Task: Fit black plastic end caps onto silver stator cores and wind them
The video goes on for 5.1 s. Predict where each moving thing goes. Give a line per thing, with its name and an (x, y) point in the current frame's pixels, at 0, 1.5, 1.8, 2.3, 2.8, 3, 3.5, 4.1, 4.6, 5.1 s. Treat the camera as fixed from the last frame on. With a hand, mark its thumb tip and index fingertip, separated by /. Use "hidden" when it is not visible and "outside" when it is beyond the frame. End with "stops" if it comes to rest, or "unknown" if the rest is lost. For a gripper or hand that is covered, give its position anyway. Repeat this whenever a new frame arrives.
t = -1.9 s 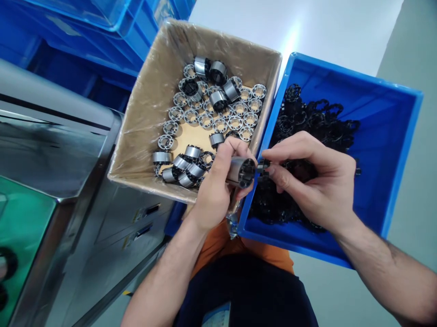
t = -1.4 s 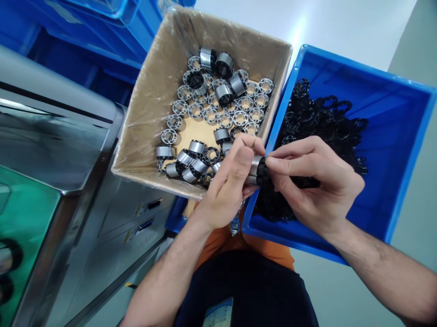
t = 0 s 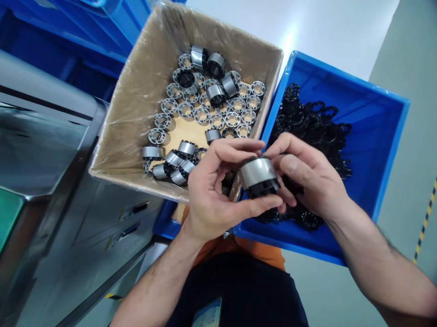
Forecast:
silver stator core: (258, 174) (252, 182) (249, 183) (269, 190) (385, 316) (351, 297) (317, 236) (220, 169) (219, 160) (219, 160)
black plastic end cap: (264, 188) (269, 186) (261, 190) (263, 207) outside (340, 301) (314, 238) hidden hidden hidden
left hand: (282, 219)/(255, 165) (283, 218)/(276, 172) (281, 212)/(281, 171) (281, 210)/(273, 175) (295, 257)/(299, 242) (295, 225)/(290, 214) (315, 198)/(300, 192) (277, 279)/(277, 281) (177, 128)/(168, 132) (188, 130)/(169, 114)
right hand: (265, 177)/(267, 164) (271, 186)/(271, 193) (273, 181)/(263, 189) (263, 218)/(269, 176) outside/(381, 303) (344, 316)/(362, 296) (305, 242)/(318, 235) (224, 188)/(221, 170) (281, 171)/(277, 161) (283, 173)/(281, 164)

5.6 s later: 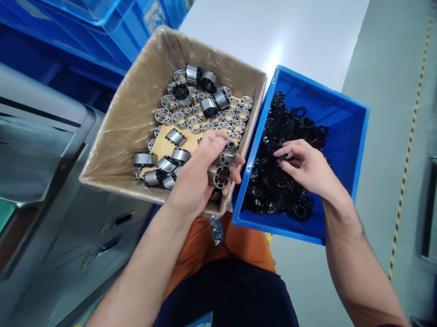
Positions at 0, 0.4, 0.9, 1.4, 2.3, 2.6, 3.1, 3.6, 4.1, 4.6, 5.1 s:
silver stator core: (221, 173) (232, 165) (231, 173) (232, 165) (222, 169) (224, 147) (235, 163) (237, 163) (238, 166) (240, 164) (181, 155)
black plastic end cap: (283, 159) (288, 160) (258, 163) (241, 165) (225, 159) hidden hidden hidden hidden hidden hidden
black plastic end cap: hidden hidden (289, 169) (274, 188) (278, 165) (270, 173) (249, 159) (245, 162) (245, 165) (246, 165) hidden
left hand: (236, 134)/(230, 141) (273, 198)/(247, 166) (262, 189)/(249, 169) (227, 157)/(249, 147) (208, 137)/(233, 161) (211, 134)/(234, 131) (227, 149)/(244, 148) (230, 156)/(244, 152) (231, 156)/(256, 156) (240, 163)/(257, 157) (214, 156)/(196, 127)
right hand: (279, 163)/(274, 156) (270, 156)/(264, 150) (253, 173)/(265, 162) (233, 187)/(242, 163) (262, 157)/(261, 156) (260, 180)/(284, 176) (245, 191)/(257, 153) (233, 180)/(249, 156) (231, 183)/(246, 161) (231, 188)/(246, 167) (265, 180)/(263, 164)

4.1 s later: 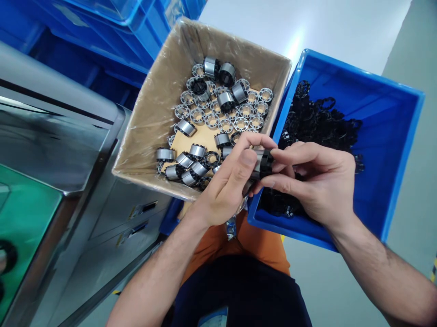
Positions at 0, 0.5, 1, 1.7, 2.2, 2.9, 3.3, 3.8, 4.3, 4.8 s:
silver stator core: (257, 163) (260, 162) (197, 151) stops
silver stator core: hidden hidden hidden (242, 155) (259, 168) (257, 167) (258, 167) (250, 167) (249, 150) (262, 163)
black plastic end cap: hidden hidden hidden hidden (270, 166) (268, 169) (269, 169) (252, 158) hidden hidden
black plastic end cap: hidden hidden hidden hidden hidden hidden hidden (316, 166) (287, 162) (275, 164)
left hand: (252, 154)/(278, 154) (262, 161)/(280, 155) (232, 152)/(214, 121) (239, 110)/(257, 154) (257, 158)/(285, 144) (262, 155)/(277, 139) (258, 156)/(283, 144) (285, 181)/(271, 167) (264, 143)/(261, 138) (260, 146)/(278, 145)
right hand: (251, 182)/(268, 159) (250, 188)/(267, 165) (283, 179)/(281, 161) (291, 171)/(306, 170) (263, 185)/(300, 189) (262, 192)/(268, 158) (260, 190)/(267, 155) (322, 163)/(325, 134) (284, 163)/(284, 147) (280, 157)/(277, 151)

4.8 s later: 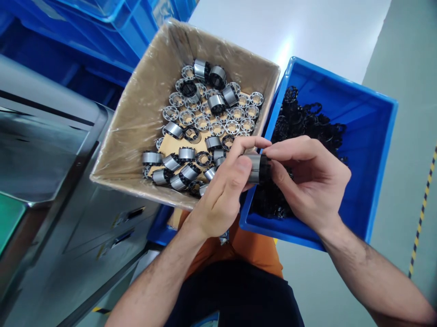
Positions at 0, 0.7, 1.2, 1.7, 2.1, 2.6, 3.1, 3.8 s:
bunch of capped stator cores: (210, 74) (210, 74) (210, 74) (198, 70) (182, 97) (130, 178) hidden hidden
bunch of capped stator cores: (223, 100) (223, 100) (223, 100) (215, 89) (207, 104) (199, 178) (208, 172) (187, 221)
left hand: (249, 151)/(268, 150) (260, 165)/(275, 151) (193, 128)/(176, 82) (199, 95)/(208, 76) (178, 113)/(189, 92) (151, 188)/(142, 165) outside unknown
right hand: (269, 161)/(266, 157) (266, 168)/(259, 173) (222, 140)/(221, 87) (212, 115)/(211, 76) (200, 133)/(195, 93) (194, 189)/(193, 172) (193, 184)/(191, 165) (164, 220)/(187, 202)

